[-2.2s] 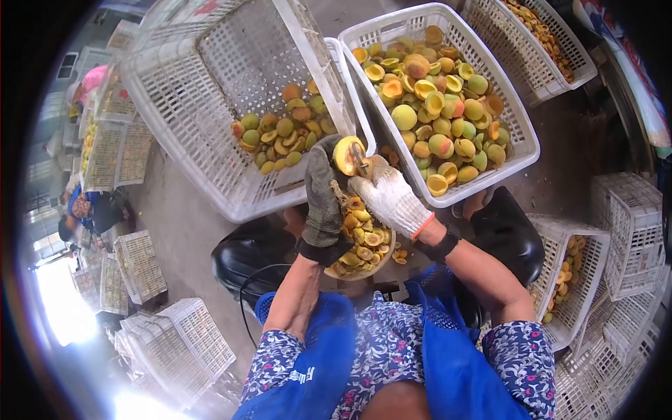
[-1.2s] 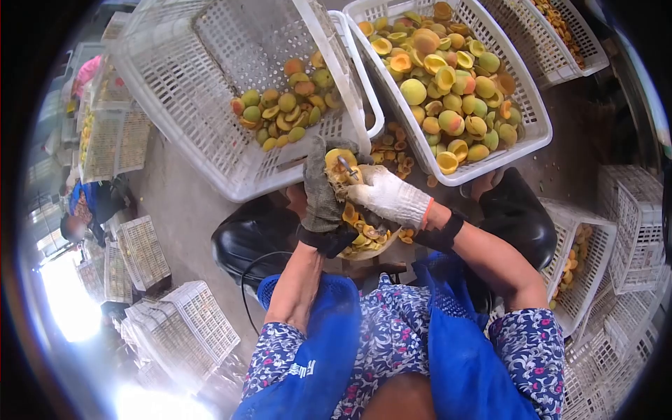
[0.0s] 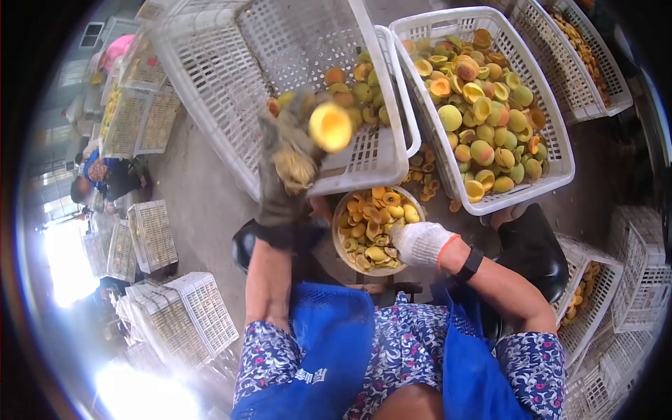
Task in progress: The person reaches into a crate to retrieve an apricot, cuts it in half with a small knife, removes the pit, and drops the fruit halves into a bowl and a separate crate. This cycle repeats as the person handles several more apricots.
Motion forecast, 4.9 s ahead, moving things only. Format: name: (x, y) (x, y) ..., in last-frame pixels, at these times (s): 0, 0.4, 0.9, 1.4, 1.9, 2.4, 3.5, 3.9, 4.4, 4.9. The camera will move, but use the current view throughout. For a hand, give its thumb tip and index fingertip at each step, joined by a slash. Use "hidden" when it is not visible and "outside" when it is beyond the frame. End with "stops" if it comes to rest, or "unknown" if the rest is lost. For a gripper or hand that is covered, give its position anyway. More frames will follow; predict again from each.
small pitting knife: (375, 218) (382, 201) (391, 177) (401, 171) (401, 189) (397, 192) (380, 197) (380, 210) (385, 227) (392, 199)
yellow-green apricot half: hidden hidden (335, 126) (381, 165) (391, 177) (390, 185) (373, 190) (379, 195) (358, 191) (435, 53)
left hand: (282, 113)/(315, 100) (333, 109)/(320, 100) (313, 121)/(335, 110) (356, 145)/(389, 142) (377, 160)/(400, 161) (380, 159)/(398, 164) (354, 161)/(382, 176) (377, 170)/(391, 188) (356, 168)/(372, 187) (310, 105)/(310, 98)
right hand: (400, 245)/(403, 244) (404, 237)/(402, 234) (396, 202)/(397, 191) (405, 192)/(410, 170) (403, 204)/(407, 177) (401, 205)/(403, 194) (384, 216)/(387, 207) (384, 225)/(389, 217) (391, 246)/(392, 241) (411, 235)/(411, 230)

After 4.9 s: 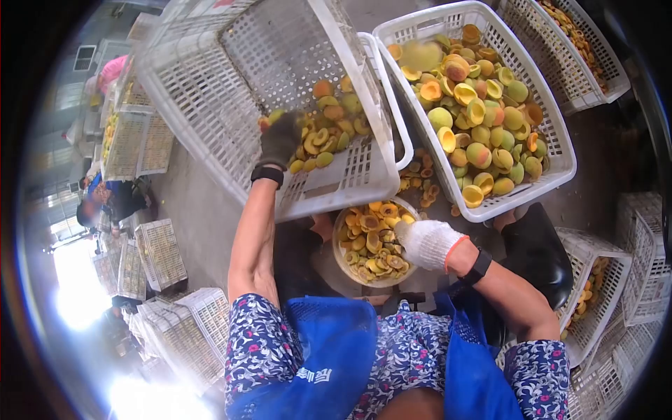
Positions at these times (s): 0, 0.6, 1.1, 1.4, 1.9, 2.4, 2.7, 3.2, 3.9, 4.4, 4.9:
small pitting knife: (384, 216) (390, 174) (381, 197) (384, 193) (386, 201) (381, 227) (388, 229) (398, 232) (388, 183) (401, 177) (399, 182)
blushed yellow apricot half: hidden (332, 140) (371, 191) (382, 188) (382, 193) (379, 190) (378, 188) hidden hidden hidden hidden
yellow-green apricot half: hidden hidden hidden hidden hidden hidden hidden hidden (336, 155) (384, 167) (388, 168)
left hand: (299, 123)/(299, 115) (324, 145)/(328, 127) (345, 178)/(375, 156) (358, 176)/(387, 159) (357, 166)/(392, 164) (375, 196)/(383, 211) (377, 175)/(391, 175) (297, 127)/(289, 122) (330, 154)/(335, 136) (388, 182)/(372, 153) (394, 186)/(380, 159)
right hand: (408, 248)/(408, 243) (385, 200)/(390, 188) (388, 220)/(390, 207) (391, 224)/(391, 219) (386, 223)/(387, 212) (388, 255)/(389, 256) (408, 257)/(407, 251) (403, 238)/(408, 230) (386, 210)/(391, 197) (409, 204)/(409, 196) (398, 206)/(398, 191)

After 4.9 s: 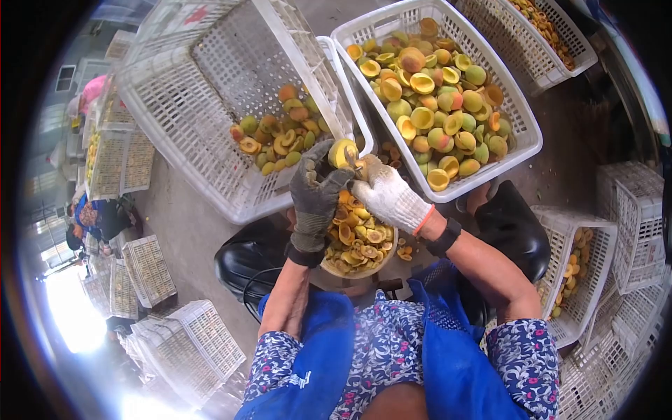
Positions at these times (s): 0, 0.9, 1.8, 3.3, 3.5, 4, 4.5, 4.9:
small pitting knife: (355, 167) (338, 201) hidden (349, 170) (351, 169) (354, 171) (354, 168) (360, 172)
yellow-green apricot half: (342, 154) (333, 187) hidden hidden hidden hidden hidden hidden
left hand: (348, 170)/(334, 147) (322, 162)/(345, 181) (255, 138)/(256, 134) (323, 159)/(342, 139) (325, 153)/(342, 135) (343, 159)/(346, 139) (326, 157)/(344, 140) (326, 148)/(358, 148)
right hand: (356, 189)/(354, 176) (339, 225)/(339, 225) (375, 236)/(376, 234) (355, 202)/(351, 191) (354, 195)/(356, 188) (357, 193)/(359, 181) (360, 199)/(353, 185) (366, 190)/(357, 183)

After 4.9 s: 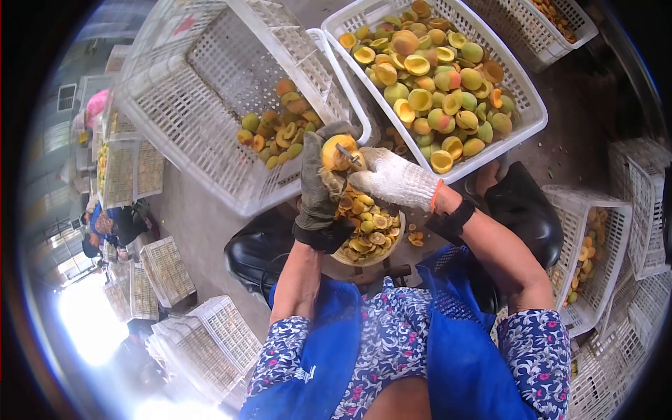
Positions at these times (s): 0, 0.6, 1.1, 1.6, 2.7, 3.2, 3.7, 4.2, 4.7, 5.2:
small pitting knife: (351, 157) (334, 206) (350, 203) (364, 201) (349, 148) (342, 161) (341, 170) (357, 216) (362, 215) (342, 178)
orange-fleshed apricot half: (338, 152) (330, 190) (388, 64) hidden hidden hidden hidden hidden hidden hidden
orange-fleshed apricot half: hidden hidden hidden hidden (332, 134) (328, 151) (332, 158) (296, 202) hidden hidden
left hand: (312, 137)/(346, 133) (316, 169)/(342, 182) (254, 110)/(257, 98) (255, 131)/(253, 132) (338, 146)/(324, 117) (299, 138)/(331, 126) (306, 131)/(343, 139) (285, 183)/(308, 184) (277, 133)/(273, 130) (266, 131)/(263, 122)
right hand: (356, 175)/(350, 169) (337, 224)/(341, 223) (363, 219)/(370, 213) (365, 210)/(371, 204) (354, 178)/(348, 165) (346, 185)/(347, 169) (344, 187)/(344, 171) (358, 234)/(360, 222) (362, 219)/(368, 209) (347, 196)/(351, 181)

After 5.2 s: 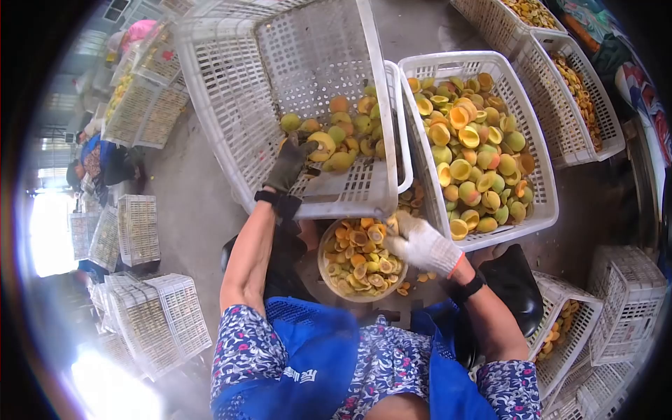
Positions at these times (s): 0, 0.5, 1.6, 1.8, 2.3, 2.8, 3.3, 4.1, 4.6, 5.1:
small pitting knife: (388, 224) (401, 197) (387, 229) (380, 229) (357, 259) (370, 245) (403, 217) (413, 213) (427, 179) (408, 200)
yellow-green apricot half: (320, 146) (382, 190) (374, 215) (370, 217) (363, 243) (380, 287) (431, 205) (478, 110) hidden hidden
yellow apricot half: hidden hidden hidden hidden hidden hidden hidden hidden (319, 124) (393, 185)
left hand: (317, 143)/(314, 132) (381, 199)/(383, 173) (367, 199)/(392, 203) (367, 200)/(390, 205) (367, 235)/(375, 239) (336, 226)/(337, 228) (387, 295)/(386, 289) (314, 127)/(311, 114) (319, 129)/(319, 113) (403, 200)/(395, 160)
right hand: (389, 243)/(394, 229) (405, 223)/(410, 220) (385, 248)/(383, 244) (379, 250)/(378, 250) (364, 277)/(362, 277) (377, 260)/(378, 262) (409, 239)/(410, 225) (411, 225)/(419, 220) (418, 205)/(421, 198) (401, 227)/(400, 216)

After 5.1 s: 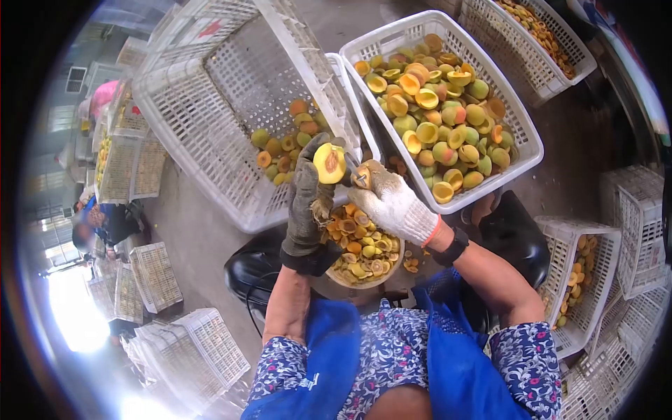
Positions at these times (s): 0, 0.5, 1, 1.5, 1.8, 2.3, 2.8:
small pitting knife: (359, 173) (366, 169) (371, 167) (359, 194) (344, 227) (354, 262) (356, 240)
yellow apricot half: (330, 163) (351, 159) (362, 157) (351, 186) (337, 209) (310, 163) hidden
left hand: (340, 173)/(328, 140) (353, 172)/(346, 139) (357, 168)/(353, 145) (338, 159)/(364, 177) (326, 188)/(352, 207) (260, 159)/(278, 144) (264, 153)/(264, 150)
right hand: (361, 201)/(356, 191) (363, 189)/(368, 184) (369, 188)/(362, 187) (360, 216)/(363, 210) (345, 243)/(350, 249) (367, 267)/(368, 258) (371, 253)/(372, 250)

